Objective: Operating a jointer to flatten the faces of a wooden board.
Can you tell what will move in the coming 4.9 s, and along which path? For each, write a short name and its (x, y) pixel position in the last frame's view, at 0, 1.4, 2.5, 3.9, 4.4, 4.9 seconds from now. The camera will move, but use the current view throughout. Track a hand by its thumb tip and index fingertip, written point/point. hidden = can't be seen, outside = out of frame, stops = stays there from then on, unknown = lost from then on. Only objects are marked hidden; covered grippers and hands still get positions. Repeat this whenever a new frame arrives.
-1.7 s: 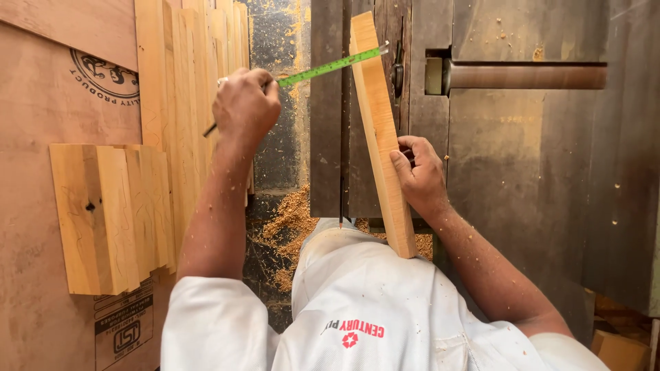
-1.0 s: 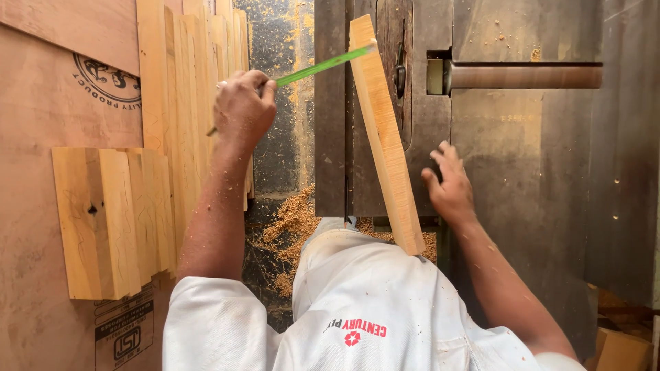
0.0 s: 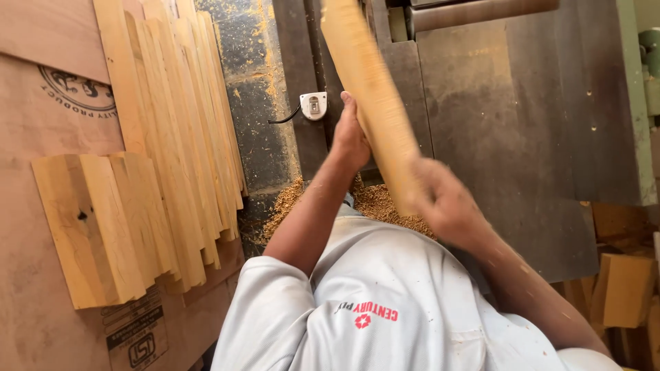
light wooden board: (373, 101) (542, 308) (568, 87) outside outside outside
left hand: (354, 97)/(374, 101) (571, 342)/(604, 320) (590, 96)/(585, 56) outside outside outside
right hand: (419, 188)/(426, 153) outside (545, 173)/(556, 150) outside outside outside

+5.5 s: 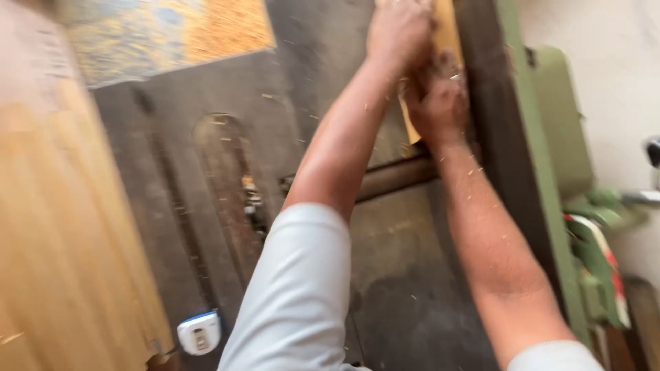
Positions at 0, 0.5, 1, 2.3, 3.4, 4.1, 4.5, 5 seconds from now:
light wooden board: (435, 43) outside (468, 202) outside outside outside (563, 367) (559, 369)
left hand: (434, 21)/(423, 19) (261, 169)/(261, 140) (355, 324)/(339, 272) outside outside outside/(546, 361) (580, 357)/(548, 336) (574, 359)/(544, 338)
right hand: (401, 82)/(418, 50) (384, 88)/(449, 19) (497, 263)/(516, 208) outside outside outside outside outside

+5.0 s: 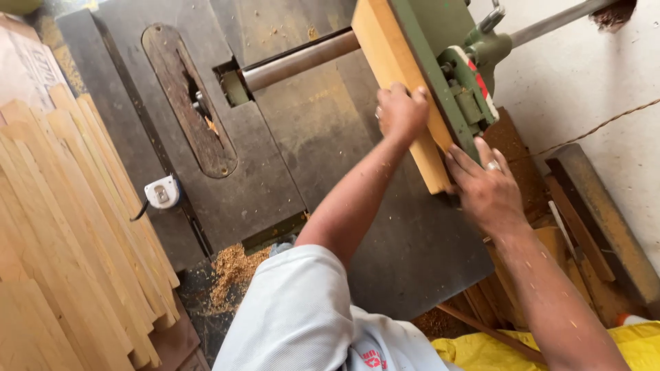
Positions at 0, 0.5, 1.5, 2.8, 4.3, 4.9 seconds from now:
light wooden board: (402, 85) (368, 12) outside (417, 223) (426, 142) (395, 81)
left hand: (425, 90)/(406, 93) (381, 11)/(364, 20) outside (403, 214)/(393, 195) (446, 139)/(424, 139) (408, 73)/(388, 75)
right hand: (448, 189)/(447, 156) (405, 92)/(399, 61) outside (502, 363)/(519, 342) (467, 243)/(467, 213) (431, 168)/(428, 141)

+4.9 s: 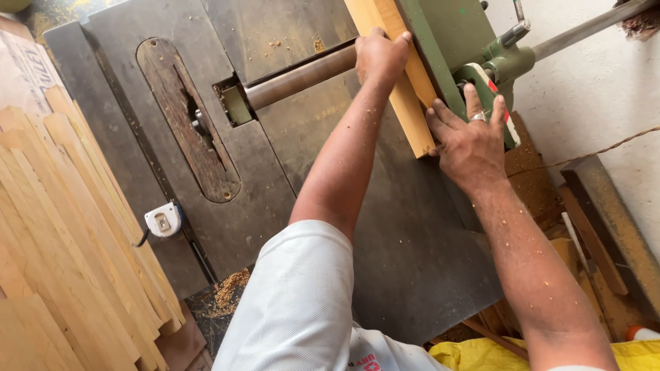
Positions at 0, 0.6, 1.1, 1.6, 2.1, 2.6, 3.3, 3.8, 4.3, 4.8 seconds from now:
light wooden board: (392, 43) outside outside outside (345, 130) (434, 271) (497, 273) (482, 230) (463, 169) (442, 119)
left hand: (407, 35)/(384, 38) outside unknown
right hand: (430, 145)/(428, 114) (395, 66)/(390, 36) (382, 23)/outside (371, 10)/outside (442, 237)/(470, 214) outside outside/(571, 366) (540, 335)/(541, 319) (513, 269)/(512, 250) (485, 212)/(486, 190)

